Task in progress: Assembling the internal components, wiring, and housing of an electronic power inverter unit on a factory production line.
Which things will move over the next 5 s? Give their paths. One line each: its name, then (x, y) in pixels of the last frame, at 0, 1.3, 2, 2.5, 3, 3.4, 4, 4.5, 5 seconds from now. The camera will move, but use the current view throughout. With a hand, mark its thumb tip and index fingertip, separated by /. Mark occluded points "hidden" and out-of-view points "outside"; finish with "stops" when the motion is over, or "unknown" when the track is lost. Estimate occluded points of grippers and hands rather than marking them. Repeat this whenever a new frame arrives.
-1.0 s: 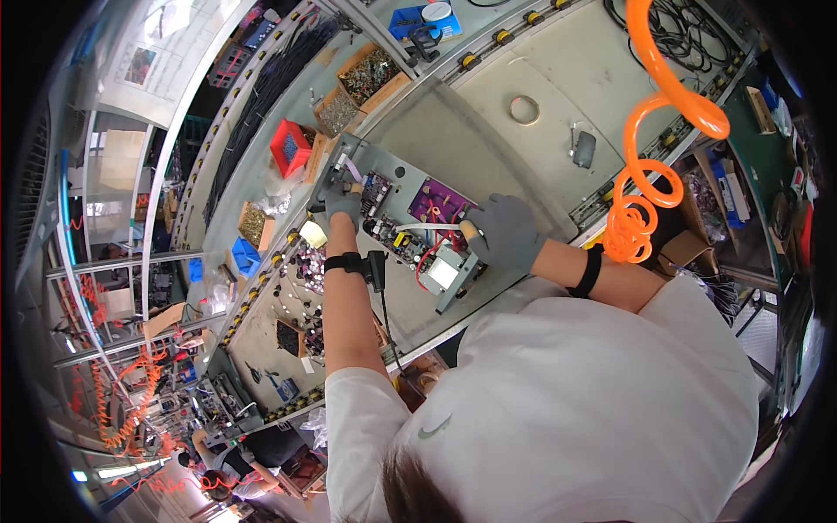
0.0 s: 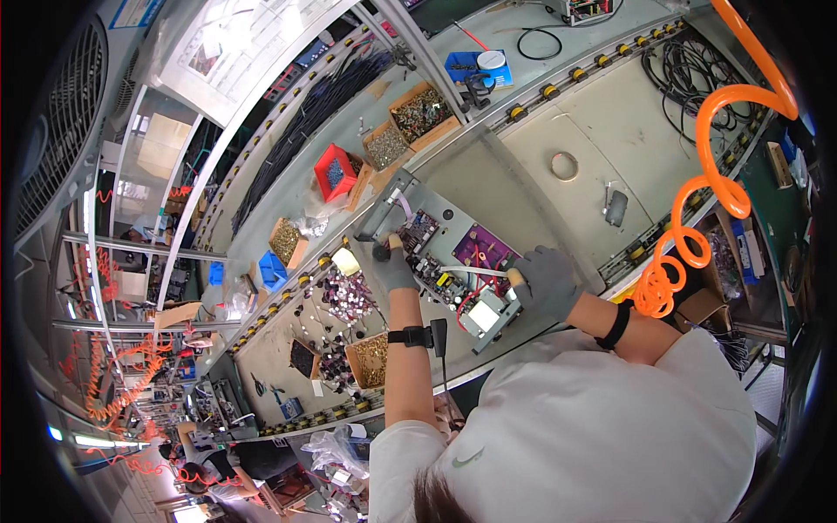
grey metal inverter chassis with circuit boards: (445, 259) (441, 263) (445, 263) (473, 222) (488, 222) (475, 229) (474, 244) stops
left hand: (394, 233)/(389, 231) (392, 266)/(384, 271) (474, 313)/(479, 313) (525, 268)/(519, 269) (488, 265)/(477, 253) (481, 285)/(473, 276) (496, 291)/(499, 294) (495, 294)/(491, 298) (502, 331)/(504, 321)
right hand: (516, 278)/(520, 273) (522, 270)/(523, 266) (500, 310)/(501, 300) (562, 211)/(574, 226) (588, 177)/(596, 206) (580, 188)/(587, 218) (531, 239)/(553, 248) (504, 289)/(511, 284) (507, 302)/(513, 298)

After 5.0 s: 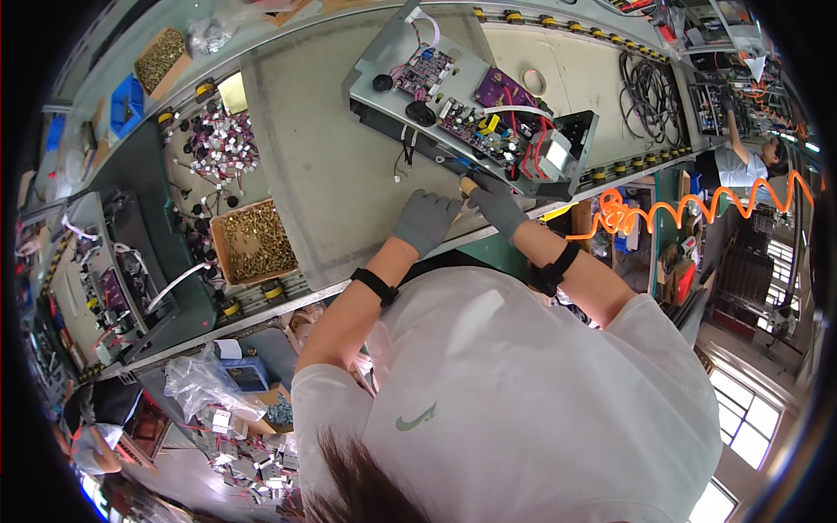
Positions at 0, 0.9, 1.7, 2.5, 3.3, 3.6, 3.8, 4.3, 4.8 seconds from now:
thin red and black wires with connector: hidden (470, 174) (459, 183) (457, 180) (459, 188) (462, 184) (457, 182) (464, 184) (455, 204)
left hand: (448, 216)/(453, 205) (460, 178)/(460, 170) (454, 174)/(449, 168) (452, 185)/(450, 170) (447, 183)/(450, 189) (448, 186)/(449, 196) (449, 185)/(448, 197) (445, 184)/(448, 197) (438, 207)/(441, 215)
right hand: (464, 185)/(462, 183) (469, 193)/(471, 181) (464, 207)/(464, 200) (470, 198)/(471, 179) (472, 196)/(466, 187) (472, 204)/(478, 187) (466, 194)/(471, 181) (478, 199)/(481, 188) (466, 208)/(460, 204)

